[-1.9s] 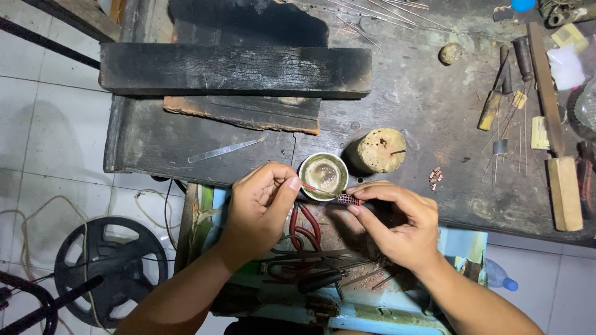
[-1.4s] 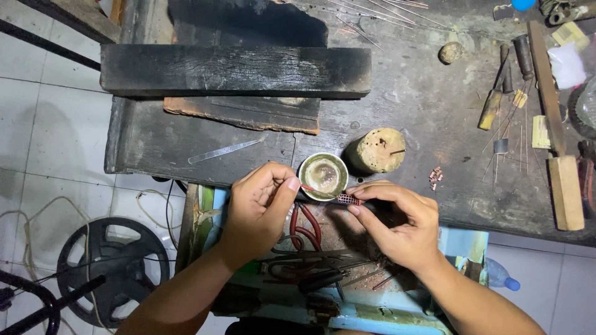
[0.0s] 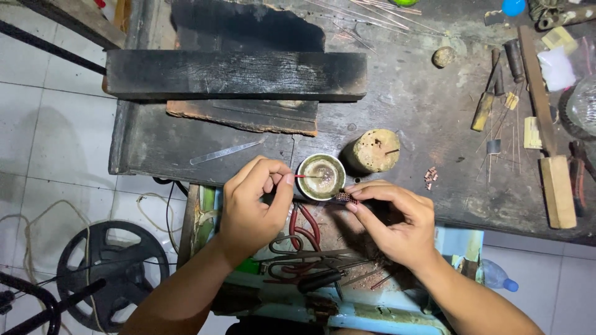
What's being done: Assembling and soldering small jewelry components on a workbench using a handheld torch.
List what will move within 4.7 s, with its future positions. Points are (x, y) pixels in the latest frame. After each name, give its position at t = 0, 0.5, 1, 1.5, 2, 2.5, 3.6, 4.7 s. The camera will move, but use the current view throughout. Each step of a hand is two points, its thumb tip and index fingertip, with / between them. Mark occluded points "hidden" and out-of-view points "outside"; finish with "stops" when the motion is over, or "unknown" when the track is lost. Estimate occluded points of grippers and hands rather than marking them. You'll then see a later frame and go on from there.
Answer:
small curved copper jewelry piece: (345, 196) (346, 196) (361, 183) (326, 50) (306, 65) (312, 70) stops
light blue tool drawer: (340, 270) (340, 270) (340, 270) (340, 270) (340, 270) (340, 270) (327, 266) (343, 262)
left hand: (287, 174)/(288, 180) (286, 177)/(286, 175) (280, 174)/(278, 175) (276, 167)/(272, 168) (279, 166)/(275, 169) (278, 168)/(276, 169) (298, 294)/(287, 296) outside
right hand: (348, 200)/(356, 199) (350, 203)/(357, 199) (371, 204)/(372, 192) (332, 67)/(336, 59) (308, 79)/(314, 75) (319, 83)/(316, 68) (391, 300)/(408, 320) (361, 276)/(372, 283)

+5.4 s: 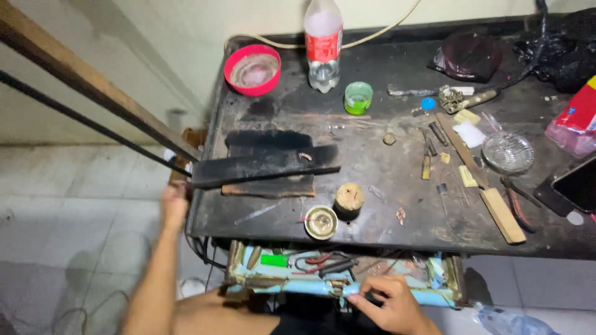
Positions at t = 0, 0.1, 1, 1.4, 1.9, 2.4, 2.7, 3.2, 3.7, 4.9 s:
bent-neck metal soldering torch: (177, 177) (138, 188) (291, 226) (353, 239) (353, 234) (331, 240) (329, 239) (325, 237) (294, 233) (288, 232)
green lighter: (275, 261) (275, 261) (275, 261) (278, 261) (282, 258) (299, 223) (307, 206) (308, 210) (258, 255) (258, 255)
left hand: (182, 180)/(185, 192) (150, 203)/(153, 200) (264, 259)/(271, 262) (278, 268)/(275, 257) (283, 267)/(280, 247) (292, 203)/(306, 231) (297, 192)/(312, 213) (298, 197)/(317, 206) (291, 271)/(286, 256) (291, 277)/(283, 259)
right hand: (349, 294)/(364, 301) (333, 302)/(343, 306) (289, 284)/(282, 284) (337, 293)/(324, 284) (343, 284)/(336, 269) (330, 303)/(339, 264) (324, 306)/(337, 259) (317, 300)/(334, 252) (293, 288)/(301, 240) (350, 264)/(348, 264)

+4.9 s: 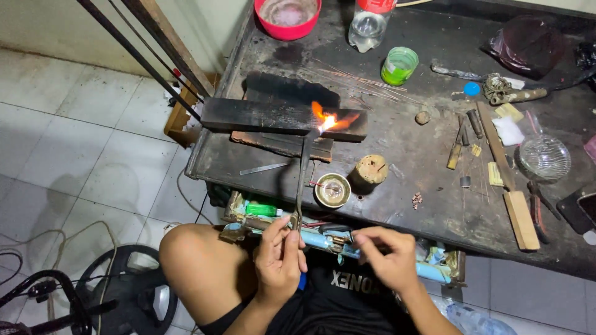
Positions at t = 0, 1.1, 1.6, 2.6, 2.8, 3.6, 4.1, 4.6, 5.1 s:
bent-neck metal soldering torch: (300, 191) (294, 186) (297, 187) (292, 181) (291, 182) (294, 187) (298, 185) stops
left hand: (295, 237)/(290, 218) (289, 228)/(284, 209) (292, 230)/(287, 211) (288, 223)/(280, 204) (287, 223)/(280, 204) (289, 227)/(285, 208) (293, 227)/(289, 208) stops
right hand: (357, 237)/(354, 236) (367, 227)/(361, 229) (366, 227)/(361, 229) (288, 295)/(275, 245) (351, 272)/(330, 276) (293, 309)/(284, 275) (297, 308)/(285, 279) (295, 302)/(286, 278) (296, 302)/(286, 277)

